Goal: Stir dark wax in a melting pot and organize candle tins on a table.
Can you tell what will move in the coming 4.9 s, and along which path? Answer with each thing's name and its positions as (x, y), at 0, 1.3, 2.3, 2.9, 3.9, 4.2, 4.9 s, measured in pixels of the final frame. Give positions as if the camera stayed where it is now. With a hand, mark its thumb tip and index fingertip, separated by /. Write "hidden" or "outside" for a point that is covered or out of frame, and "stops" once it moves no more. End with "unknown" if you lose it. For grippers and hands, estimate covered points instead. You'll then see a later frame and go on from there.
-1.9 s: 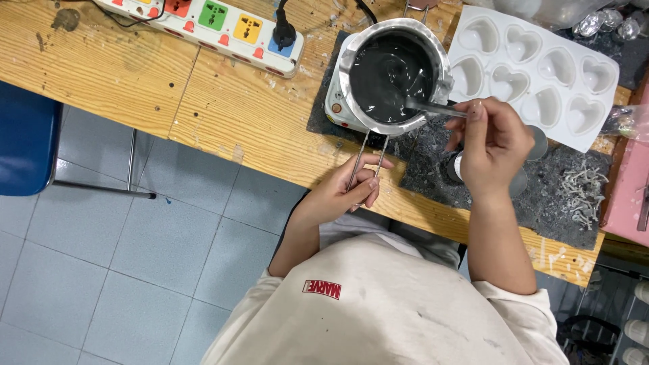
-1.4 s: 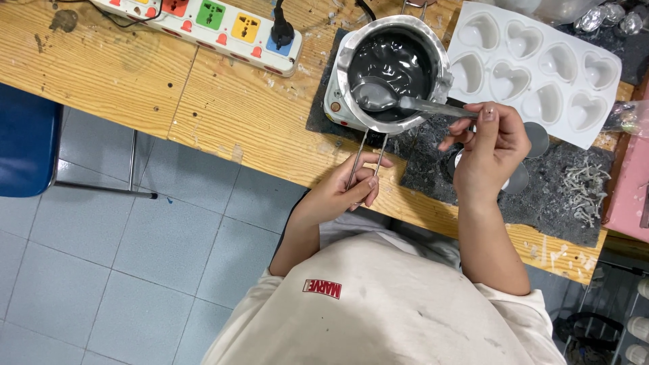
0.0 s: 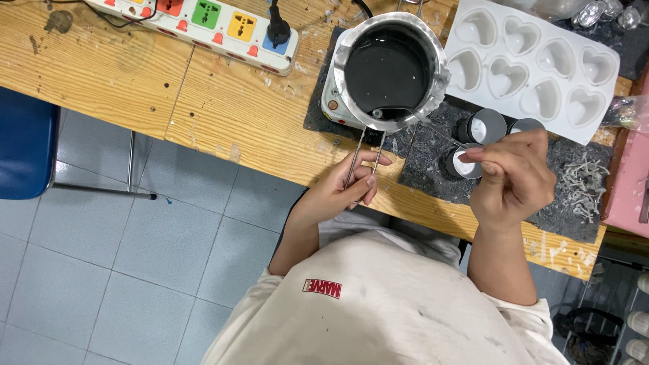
metal spoon: (428, 129) (444, 99) outside (496, 85) (447, 77) (431, 100) (450, 68)
left hand: (373, 178)/(387, 162) (374, 174)/(391, 157) (374, 161)/(388, 149) (376, 175)/(390, 159) stops
right hand: (482, 156)/(476, 152) (534, 93)/(510, 102) outside (558, 117)/(543, 107) (473, 91)/(472, 91) (474, 93)/(461, 97) (505, 90)/(490, 91)

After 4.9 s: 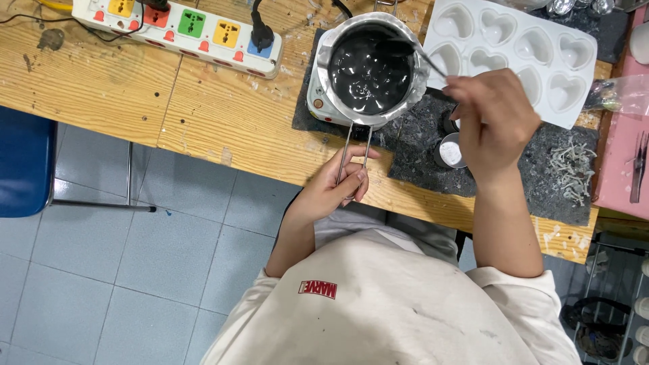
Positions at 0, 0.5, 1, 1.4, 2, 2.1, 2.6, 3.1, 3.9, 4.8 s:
metal spoon: (424, 57) (410, 102) (404, 95) (419, 77) (419, 70) (424, 67) (431, 81) (454, 99) (462, 102) (541, 175)
left hand: (364, 173)/(376, 155) (365, 174)/(378, 156) (365, 173)/(378, 155) (365, 174)/(378, 155) (364, 174)/(377, 156) (364, 174)/(377, 156) (362, 169)/(378, 151) (364, 171)/(379, 155) (367, 168)/(384, 154) (375, 192)/(376, 148)
right hand: (477, 74)/(464, 77) (451, 97)/(438, 102) (477, 92)/(458, 98) (466, 87)/(455, 84) (469, 102)/(458, 96) (467, 106)/(459, 101) (471, 126)/(468, 124) (471, 152)/(480, 146) (534, 138)/(516, 125) (527, 210)/(535, 205)

